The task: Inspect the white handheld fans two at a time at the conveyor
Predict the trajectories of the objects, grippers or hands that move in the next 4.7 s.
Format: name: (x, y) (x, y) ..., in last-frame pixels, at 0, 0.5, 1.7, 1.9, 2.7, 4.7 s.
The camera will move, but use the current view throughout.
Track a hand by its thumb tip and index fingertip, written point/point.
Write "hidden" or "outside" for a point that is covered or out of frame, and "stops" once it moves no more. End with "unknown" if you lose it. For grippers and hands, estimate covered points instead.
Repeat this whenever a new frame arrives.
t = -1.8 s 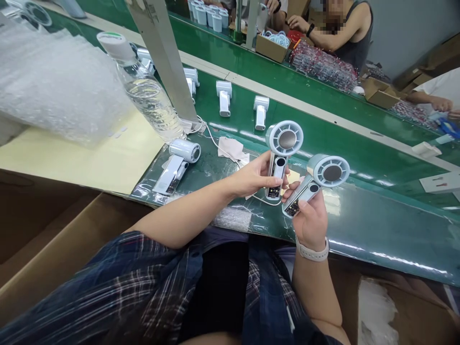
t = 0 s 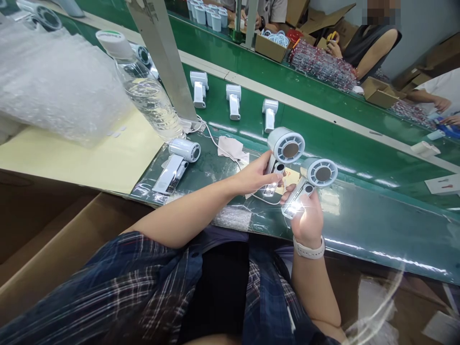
white handheld fan: (281, 158) (292, 162) (288, 175) (283, 166) (298, 175) (259, 144)
white handheld fan: (312, 184) (320, 190) (317, 190) (320, 194) (330, 193) (414, 260)
left hand: (286, 177)/(282, 166) (281, 182)/(279, 165) (290, 195)/(291, 180) (286, 173)/(286, 175) (288, 190)/(282, 175) (258, 156)/(243, 127)
right hand: (299, 192)/(298, 184) (300, 194)/(305, 197) (323, 194)/(307, 182) (326, 194)/(307, 186) (341, 196)/(328, 184) (399, 267)/(379, 235)

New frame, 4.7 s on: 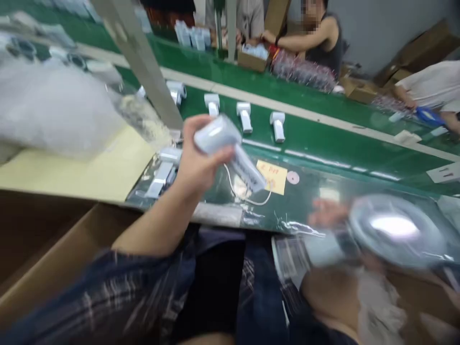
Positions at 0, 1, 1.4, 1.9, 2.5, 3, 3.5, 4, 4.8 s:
white handheld fan: (229, 149) (297, 184) (340, 191) (375, 196) stops
white handheld fan: (374, 238) (315, 180) (353, 188) (409, 200) (409, 200) (409, 200) hidden hidden hidden
white handheld fan: (278, 126) (278, 126) (278, 126) (264, 120) (195, 112) (240, 147) (245, 144) stops
white handheld fan: (244, 116) (244, 116) (244, 116) (244, 116) (236, 140) (238, 151) (224, 145) (225, 145) (221, 145)
white charging cable: (230, 180) (230, 180) (230, 180) (230, 180) (230, 180) (234, 200) (214, 201) stops
left hand: (230, 160)/(219, 138) (290, 190)/(288, 171) (270, 173)/(272, 164) (265, 183)/(269, 173) (249, 146)/(258, 152) (248, 140)/(260, 155) (223, 138)/(248, 157) (226, 140)/(249, 162) (215, 132)/(244, 156)
right hand: (355, 242)/(342, 219) (292, 194)/(312, 182) unknown

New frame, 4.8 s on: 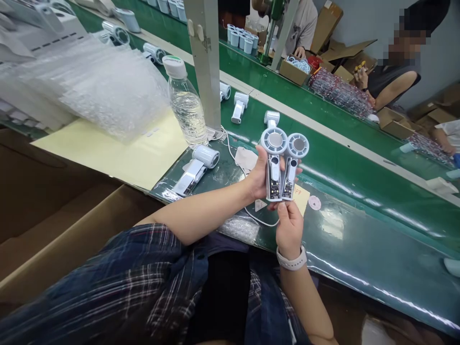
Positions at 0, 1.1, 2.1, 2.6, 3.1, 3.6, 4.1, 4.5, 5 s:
white handheld fan: (294, 161) (374, 212) (367, 217) (366, 222) (369, 226) (369, 224) (359, 219) (359, 217) (355, 222)
white handheld fan: (274, 158) (309, 182) (308, 180) (305, 178) (309, 184) (307, 185) (320, 196) (317, 196) (305, 192)
white charging cable: (246, 207) (262, 184) stops
left hand: (261, 138)/(279, 167) (303, 186)/(302, 186) (304, 204)/(302, 185) (304, 192)/(297, 184) (307, 199)/(299, 188) (307, 202)/(299, 186) (306, 195)/(302, 190) (307, 210)/(311, 198) (297, 197)/(303, 185)
right hand: (280, 202)/(272, 210) (309, 212)/(315, 199) (314, 216)/(314, 208) (317, 217)/(312, 211) (320, 219)/(313, 210) (324, 216)/(315, 208) (347, 226)/(325, 213) (346, 222)/(330, 210) (342, 222)/(327, 214)

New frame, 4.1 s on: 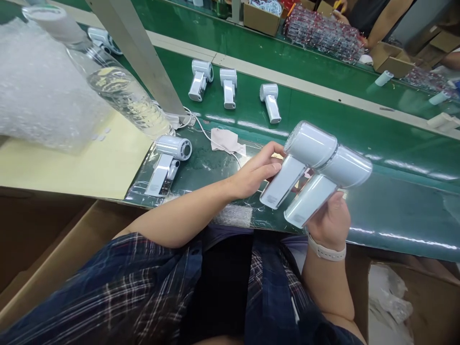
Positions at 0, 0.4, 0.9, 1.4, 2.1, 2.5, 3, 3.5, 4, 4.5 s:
white handheld fan: (332, 182) (330, 178) (325, 186) (332, 185) (318, 184) (330, 212) (390, 237) (450, 263) (356, 209) (357, 190)
white handheld fan: (298, 161) (294, 162) (288, 163) (304, 173) (296, 173) (295, 189) (302, 174) (315, 148) (335, 205) (331, 186)
left hand: (287, 164)/(286, 159) (290, 181)/(297, 167) (281, 168)/(288, 154) (295, 183)/(295, 167) (295, 176)/(294, 169) (289, 181)/(299, 176) unknown
right hand: (340, 188)/(316, 179) (339, 184)/(321, 174) (335, 185)/(318, 180) (339, 186)/(331, 174) (324, 185)/(321, 176) (292, 205)/(335, 182) unknown

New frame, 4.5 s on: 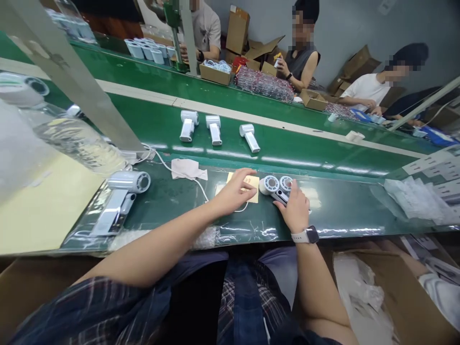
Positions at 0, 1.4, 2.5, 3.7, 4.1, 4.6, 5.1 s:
white handheld fan: (288, 188) (340, 183) stops
white handheld fan: (273, 189) (347, 191) stops
white handheld fan: (249, 136) hidden (187, 154) (138, 152) (120, 155) (218, 158) (222, 176)
white handheld fan: (214, 129) hidden (135, 156) hidden hidden (206, 172) (209, 165)
white charging cable: (203, 190) (203, 190) (201, 218) (200, 209) (204, 213) (201, 186) (201, 186)
left hand: (258, 191)/(258, 174) (236, 160)/(236, 159) (198, 137)/(224, 157) (186, 145)/(224, 163) (192, 153)/(228, 167) (239, 177)/(249, 174) (248, 186)/(245, 171)

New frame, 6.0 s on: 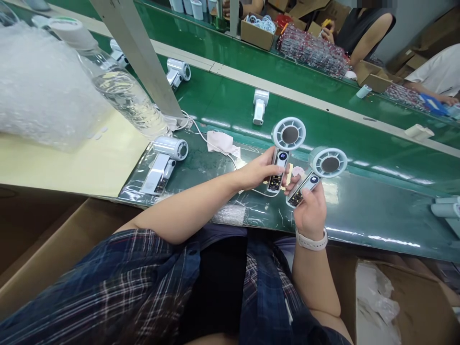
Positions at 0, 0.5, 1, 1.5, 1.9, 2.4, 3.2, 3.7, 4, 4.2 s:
white handheld fan: (320, 173) (316, 174) (318, 175) (311, 177) (329, 184) (319, 187) (328, 189) (327, 195) (335, 204) (323, 217)
white handheld fan: (285, 149) (285, 150) (286, 153) (289, 161) (304, 164) (288, 163) (300, 175) (300, 178) (303, 183) (288, 194)
left hand: (289, 170)/(285, 158) (292, 168)/(284, 158) (289, 170)/(286, 155) (288, 159)/(279, 159) (290, 182)/(293, 166) (286, 169)/(289, 165) (294, 185)/(289, 170) (294, 189)/(296, 176) (296, 202)/(298, 183) (293, 195)/(292, 185)
right hand: (301, 186)/(303, 176) (301, 184)/(300, 176) (304, 183)/(302, 173) (320, 181)/(299, 174) (328, 193)/(318, 185) (328, 187)/(308, 185) (332, 188)/(325, 178) (332, 198)/(328, 182) (312, 209)/(332, 189) (302, 220)/(325, 200)

